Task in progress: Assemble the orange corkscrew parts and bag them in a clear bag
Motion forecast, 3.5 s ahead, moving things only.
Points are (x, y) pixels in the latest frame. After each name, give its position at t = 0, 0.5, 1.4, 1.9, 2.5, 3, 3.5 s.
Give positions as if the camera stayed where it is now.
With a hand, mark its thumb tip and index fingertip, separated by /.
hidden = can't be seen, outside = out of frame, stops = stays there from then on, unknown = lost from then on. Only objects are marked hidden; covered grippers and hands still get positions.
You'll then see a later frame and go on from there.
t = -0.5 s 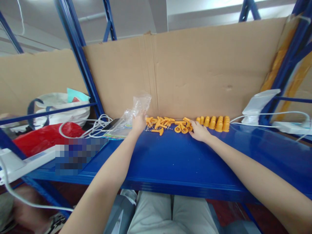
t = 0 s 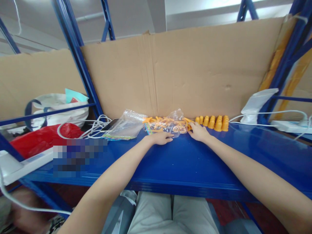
clear plastic bag with colorful header: (166, 125) (168, 127) (164, 126) (167, 126) (164, 134) (171, 133) (168, 136)
orange corkscrew with T-handle: hidden (190, 119) (184, 121) (189, 116) (181, 120) (189, 125) (189, 127)
left hand: (171, 140)/(176, 137) (172, 135)/(166, 142) (176, 137)/(175, 129) (178, 137)/(178, 132) (173, 142)/(175, 134) (166, 144)/(174, 142) (172, 133)/(180, 133)
right hand: (189, 130)/(187, 124) (192, 124)/(191, 119) (187, 123)/(190, 122) (192, 119)/(196, 117) (186, 117)/(186, 114) (195, 114)/(193, 114) (194, 116)/(192, 117)

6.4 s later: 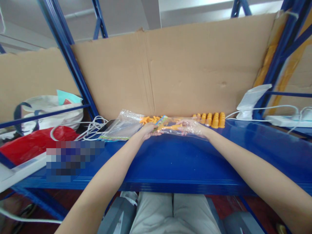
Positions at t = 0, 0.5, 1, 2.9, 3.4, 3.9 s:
clear plastic bag with colorful header: hidden (177, 128) (176, 128) hidden (165, 128) (166, 129)
orange corkscrew with T-handle: (169, 128) (169, 129) (168, 129) hidden (157, 131) (157, 131)
orange corkscrew with T-handle: hidden hidden hidden (195, 127) (195, 121) (193, 113)
right hand: (178, 130)/(176, 126) (178, 132)/(173, 125) (180, 129)/(178, 127) (194, 124)/(196, 125) (197, 117)/(199, 120) (200, 108)/(200, 109)

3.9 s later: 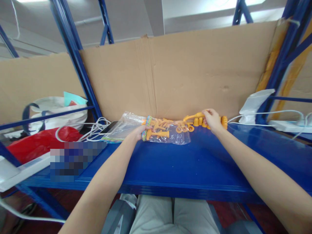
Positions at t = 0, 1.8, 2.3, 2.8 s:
clear plastic bag with colorful header: (167, 131) (171, 130) (179, 135) hidden
orange corkscrew with T-handle: (158, 134) (161, 132) (169, 138) hidden
orange corkscrew with T-handle: (195, 116) (176, 123) (174, 127) (173, 127)
left hand: (153, 128)/(155, 127) (155, 124)/(158, 123) (163, 130)/(167, 128) unknown
right hand: (202, 111)/(202, 113) (184, 125)/(184, 123) (179, 126)/(181, 125) (179, 127)/(179, 125)

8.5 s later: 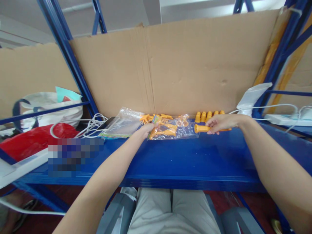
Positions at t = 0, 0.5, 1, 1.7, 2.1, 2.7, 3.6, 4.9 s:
clear plastic bag with colorful header: hidden (176, 129) (178, 132) (182, 136) stops
orange corkscrew with T-handle: hidden (167, 134) (169, 136) (174, 141) (176, 141) (178, 142) (177, 141) (176, 140)
orange corkscrew with T-handle: hidden (170, 127) (173, 128) (177, 132) (179, 132) stops
orange tubular corkscrew part: (203, 129) (196, 130) (195, 130) hidden hidden (190, 127) (185, 129) (183, 129)
right hand: (204, 134)/(209, 134) (198, 137)/(207, 138) (195, 138)/(205, 137) unknown

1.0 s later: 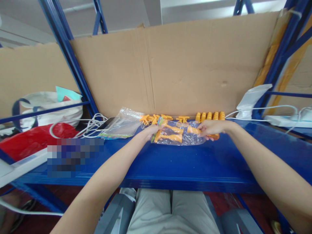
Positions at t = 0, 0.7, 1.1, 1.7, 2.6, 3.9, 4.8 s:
clear plastic bag with colorful header: (178, 133) (182, 137) (184, 138) (186, 138) (186, 138) (184, 137) (182, 138)
orange corkscrew with T-handle: (170, 137) (175, 142) (176, 141) (178, 143) (177, 142) stops
orange corkscrew with T-handle: (173, 129) (177, 132) (179, 133) (181, 133) (181, 135) (180, 134) (178, 133)
orange tubular corkscrew part: (195, 131) hidden hidden (190, 128) (185, 130) stops
left hand: (164, 125)/(167, 127) (168, 127)/(171, 130) (173, 127)/(172, 124) (181, 134)/(176, 127) stops

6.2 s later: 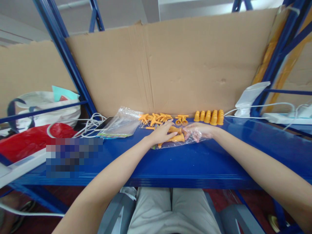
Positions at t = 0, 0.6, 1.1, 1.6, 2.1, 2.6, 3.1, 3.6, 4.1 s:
orange corkscrew with T-handle: (175, 131) (177, 131) (178, 132) (181, 134) (180, 133) (182, 134) (182, 134) (179, 132) (177, 132)
orange tubular corkscrew part: (179, 129) (185, 130) (184, 130) (184, 130) (185, 131) (185, 131) (186, 131) (185, 130) hidden
left hand: (177, 133)/(176, 125) (175, 135)/(176, 135) (176, 135)/(178, 135) (179, 138)/(182, 138) (179, 137)/(179, 137) (183, 138)/(181, 139) (183, 140)/(180, 142) (179, 135)/(179, 137) (178, 136)/(178, 136)
right hand: (181, 130)/(182, 133) (185, 135)/(187, 136) (184, 131)/(187, 132) (183, 136)/(186, 137) (184, 138)/(184, 139) (184, 138)/(192, 138) (181, 137)/(185, 139) (181, 135)/(189, 138) (181, 134)/(184, 136)

